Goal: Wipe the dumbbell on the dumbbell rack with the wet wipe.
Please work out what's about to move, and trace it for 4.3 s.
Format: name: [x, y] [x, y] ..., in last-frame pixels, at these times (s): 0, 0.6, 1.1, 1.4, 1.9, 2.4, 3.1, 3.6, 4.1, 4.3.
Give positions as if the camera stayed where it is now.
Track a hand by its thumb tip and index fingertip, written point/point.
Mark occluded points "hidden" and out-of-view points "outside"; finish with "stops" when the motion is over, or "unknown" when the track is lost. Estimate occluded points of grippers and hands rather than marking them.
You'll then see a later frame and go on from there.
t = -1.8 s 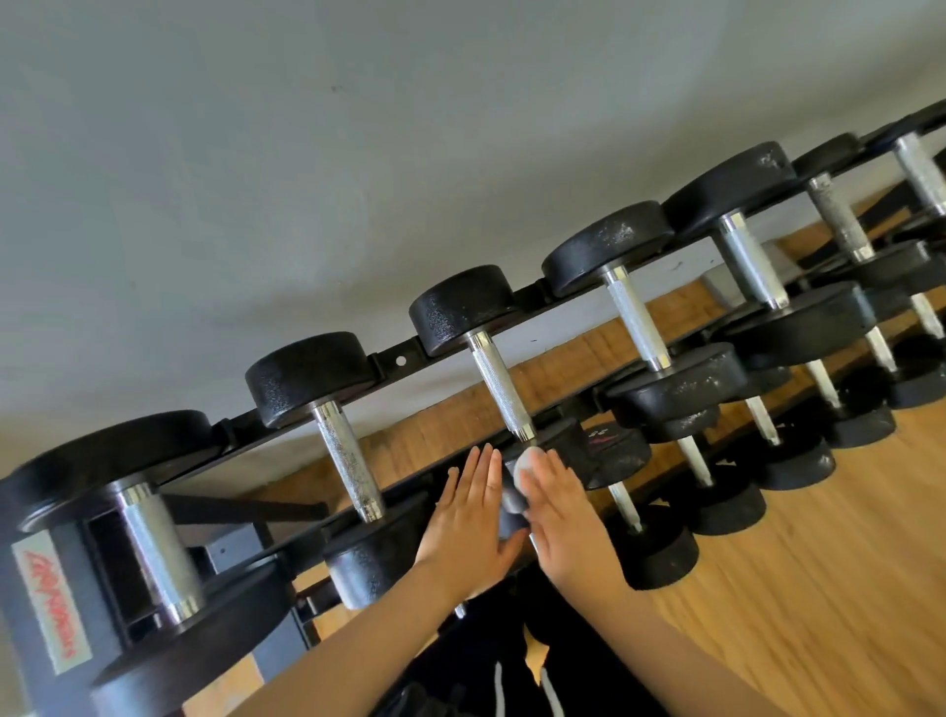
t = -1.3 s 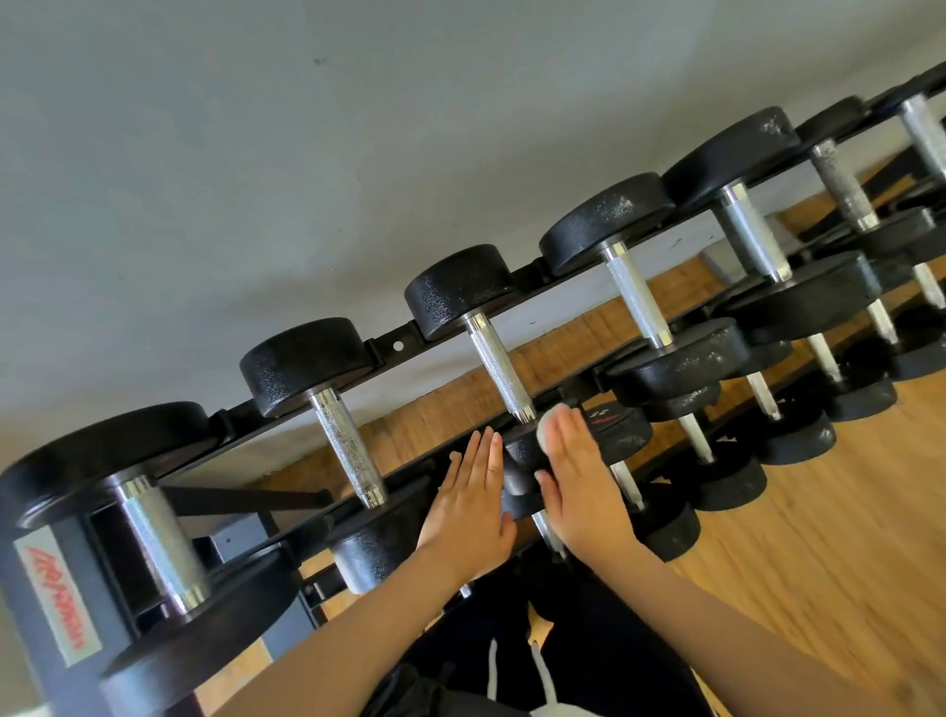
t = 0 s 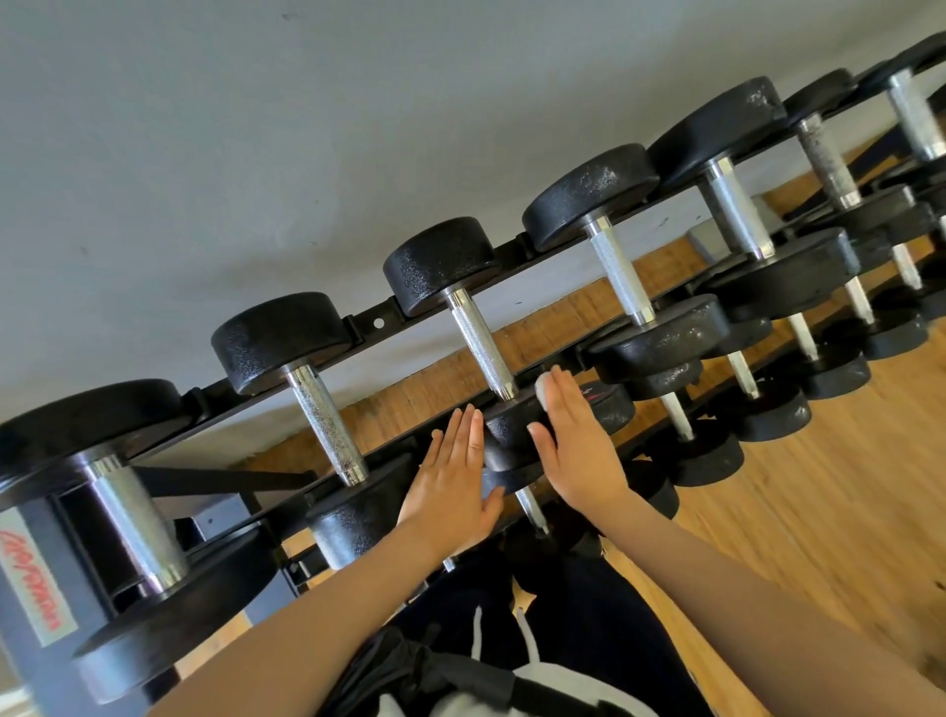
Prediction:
white wet wipe: [544, 389] [553, 398] [522, 415] [557, 394] [527, 407] [478, 331] [467, 349] [463, 330] [467, 347] [481, 367]
left hand: [503, 477]/[473, 409] [504, 475]/[471, 407] [508, 473]/[472, 406] [505, 473]/[471, 406] [509, 481]/[474, 408] [508, 425]/[459, 384] [522, 400]/[459, 387] stops
right hand: [532, 418]/[545, 371] [539, 442]/[553, 385] [533, 450]/[514, 403] [559, 444]/[549, 391] [550, 445]/[520, 410] [518, 356]/[475, 329] [487, 337]/[469, 351] [474, 322]/[451, 327] [490, 334]/[463, 348] [501, 339]/[474, 361]

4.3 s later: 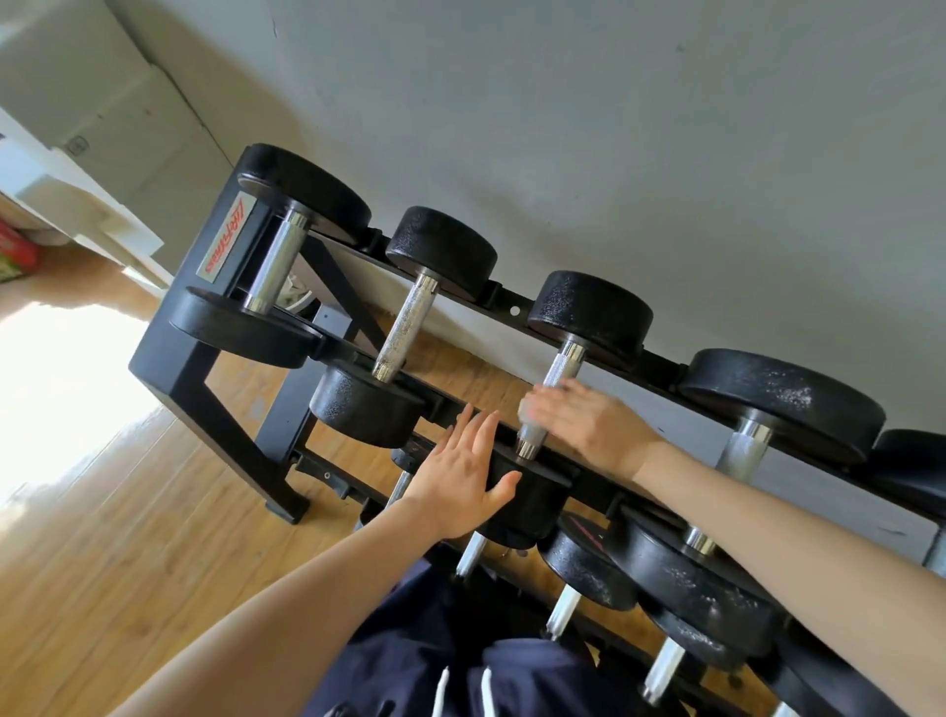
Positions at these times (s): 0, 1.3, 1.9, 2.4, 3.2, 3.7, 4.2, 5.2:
white wet wipe: [526, 412] [522, 420] [536, 384] [530, 394] [523, 422] [531, 403] [532, 408] [534, 417]
right hand: [563, 412]/[529, 403] [550, 434]/[521, 412] [550, 419]/[535, 384] [543, 390]/[520, 382] [503, 412]/[530, 415] [499, 394]/[533, 396] [506, 429]/[527, 411] [558, 415]/[531, 400]

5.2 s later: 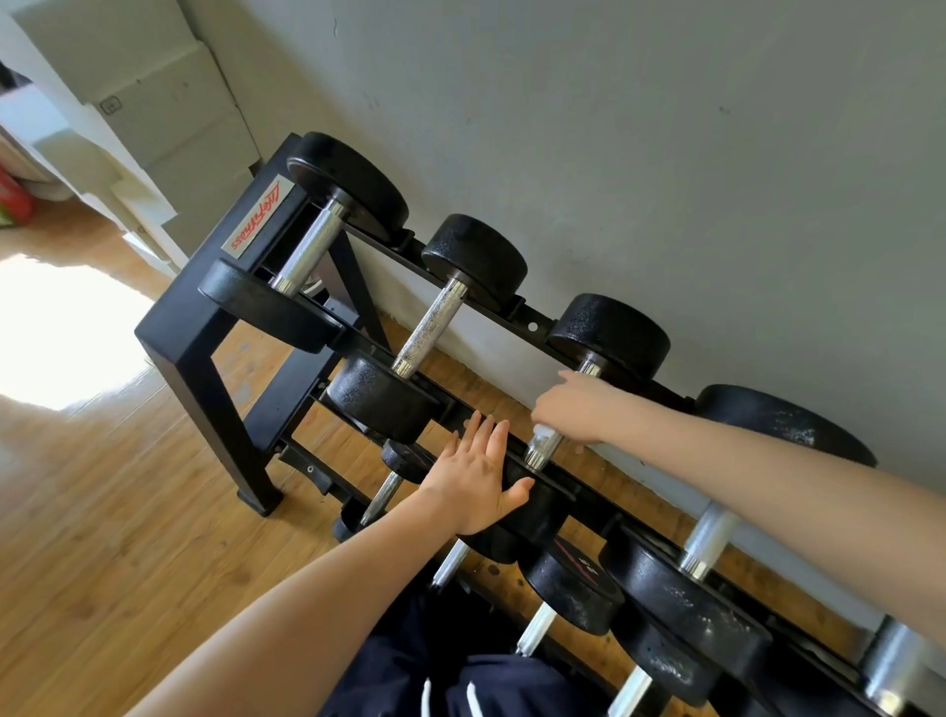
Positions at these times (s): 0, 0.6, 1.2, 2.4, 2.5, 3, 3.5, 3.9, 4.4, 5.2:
white wet wipe: [545, 430] [552, 425] [541, 425] [561, 444] [584, 407] [596, 380] [573, 439] [573, 427] [580, 412] [550, 444]
right hand: [570, 430]/[543, 413] [565, 445]/[530, 414] [537, 427]/[520, 420] [568, 415]/[558, 425] [577, 388]/[570, 399] [589, 372]/[584, 380] [566, 385]/[563, 403] [573, 399]/[571, 397] [586, 374]/[578, 381] [553, 426]/[547, 430]

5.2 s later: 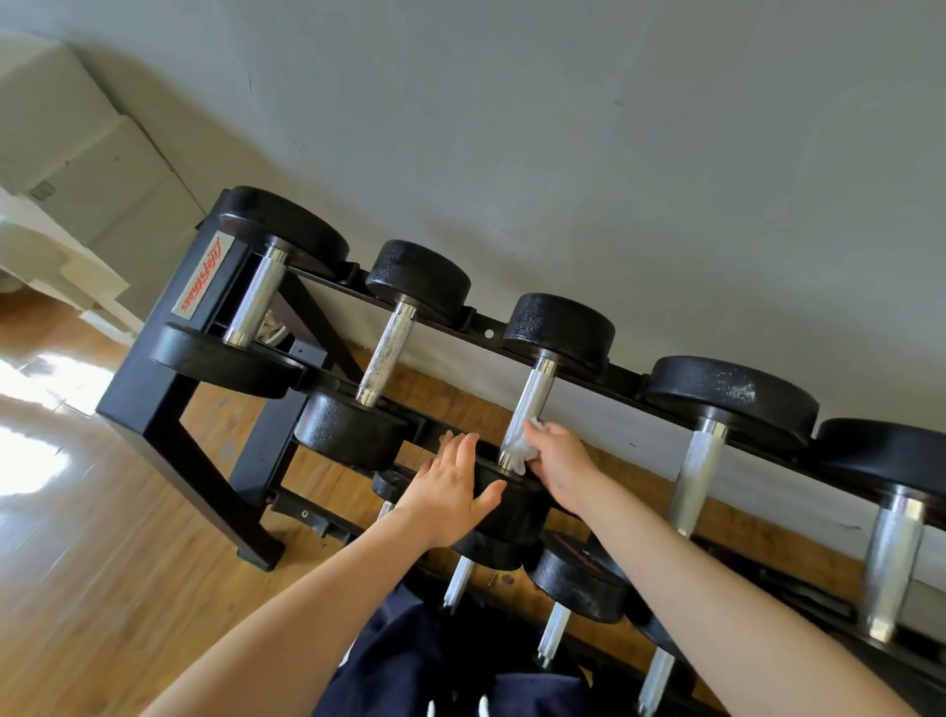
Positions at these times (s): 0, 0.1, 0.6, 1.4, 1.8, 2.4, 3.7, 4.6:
white wet wipe: [522, 444] [534, 444] [543, 453] [501, 449] [502, 455] [499, 453] [499, 448] [539, 368]
left hand: [501, 478]/[473, 429] [502, 478]/[473, 429] [501, 476]/[473, 429] [503, 478]/[473, 430] [501, 479]/[471, 431] [501, 477]/[473, 428] [521, 497]/[460, 430] [520, 496]/[462, 431]
right hand: [521, 425]/[518, 430] [531, 412]/[526, 417] [536, 436]/[527, 435] [525, 463]/[501, 444] [527, 459]/[501, 451] [526, 460]/[498, 454] [524, 461]/[500, 459] [559, 416]/[539, 378]

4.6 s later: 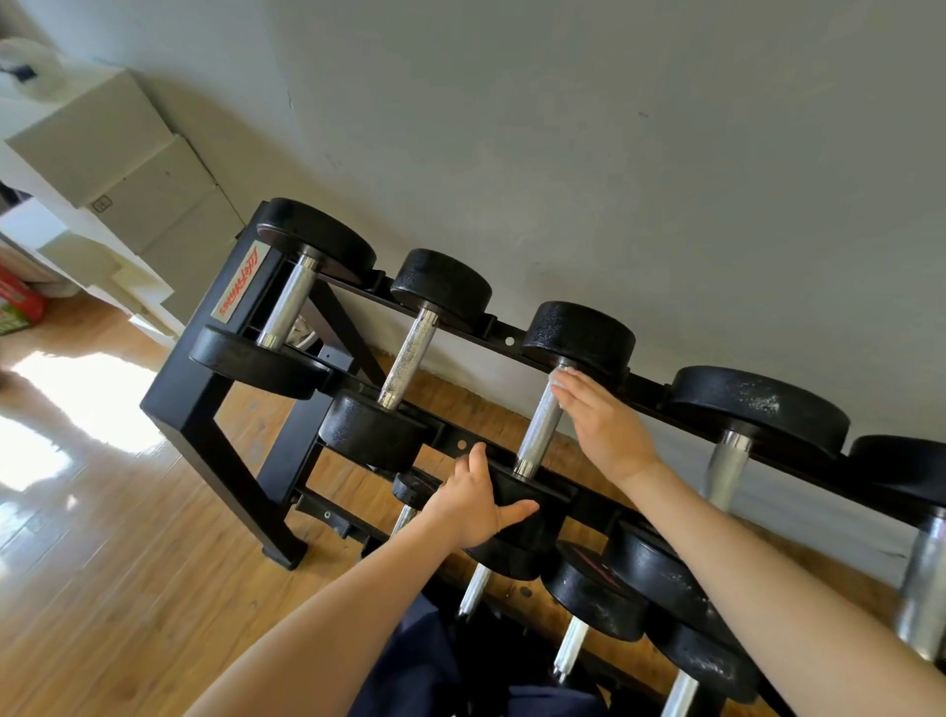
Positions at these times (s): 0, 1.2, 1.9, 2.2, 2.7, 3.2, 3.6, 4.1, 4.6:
white wet wipe: [557, 375] [561, 371] [550, 382] [569, 371] [559, 436] [543, 467] [606, 447] [746, 479] [844, 487]
left hand: [535, 502]/[479, 436] [535, 503]/[482, 437] [536, 503]/[483, 438] [533, 503]/[483, 438] [533, 502]/[482, 438] [535, 501]/[481, 436] [551, 499]/[524, 431] [647, 517]/[633, 440] [733, 511]/[720, 425]
right hand: [577, 424]/[557, 385] [560, 415]/[554, 365] [602, 432]/[562, 389] [554, 396]/[516, 369] [549, 478]/[520, 466] [590, 508]/[546, 482] [634, 485]/[602, 434] [770, 532]/[748, 459] [867, 550]/[845, 467]

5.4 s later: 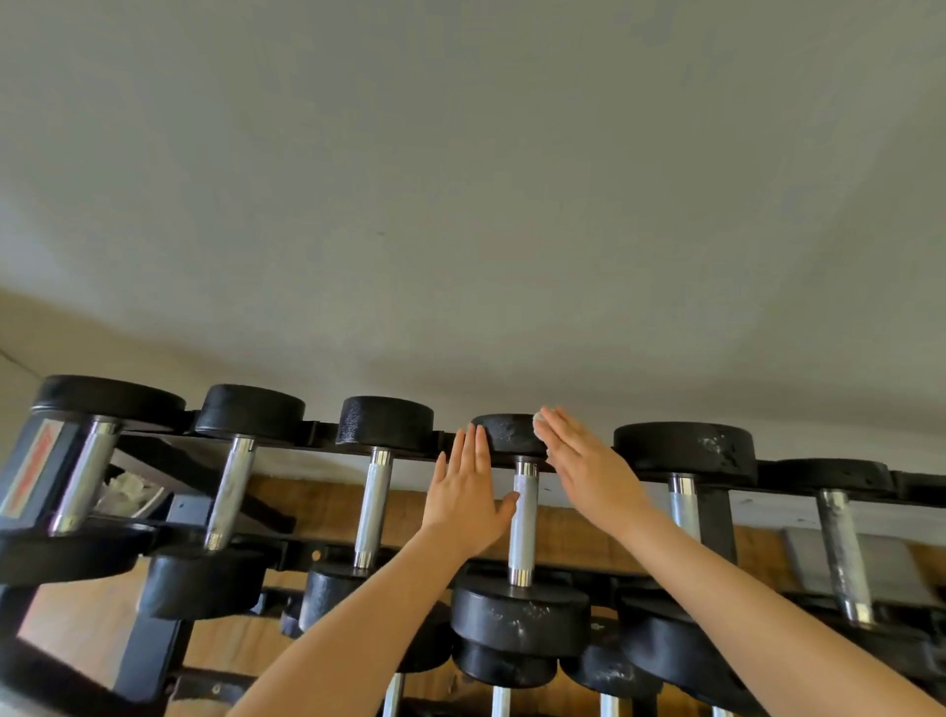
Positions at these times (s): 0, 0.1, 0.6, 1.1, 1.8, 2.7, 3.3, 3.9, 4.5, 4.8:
white wet wipe: [542, 417] [572, 425] [548, 418] [535, 417] [519, 415] [577, 453] [525, 423] [529, 426] [523, 426] [494, 414]
left hand: [517, 481]/[478, 422] [514, 479]/[479, 421] [497, 487]/[466, 432] [439, 441]/[409, 395] [445, 463]/[399, 404] [446, 470]/[403, 408] stops
right hand: [554, 477]/[540, 428] [532, 479]/[519, 430] [503, 459]/[503, 407] [488, 470]/[489, 421] [474, 454]/[471, 416] [511, 462]/[539, 412] [523, 464]/[511, 426] [548, 462]/[531, 404] [541, 466]/[521, 419] [485, 451]/[485, 402]

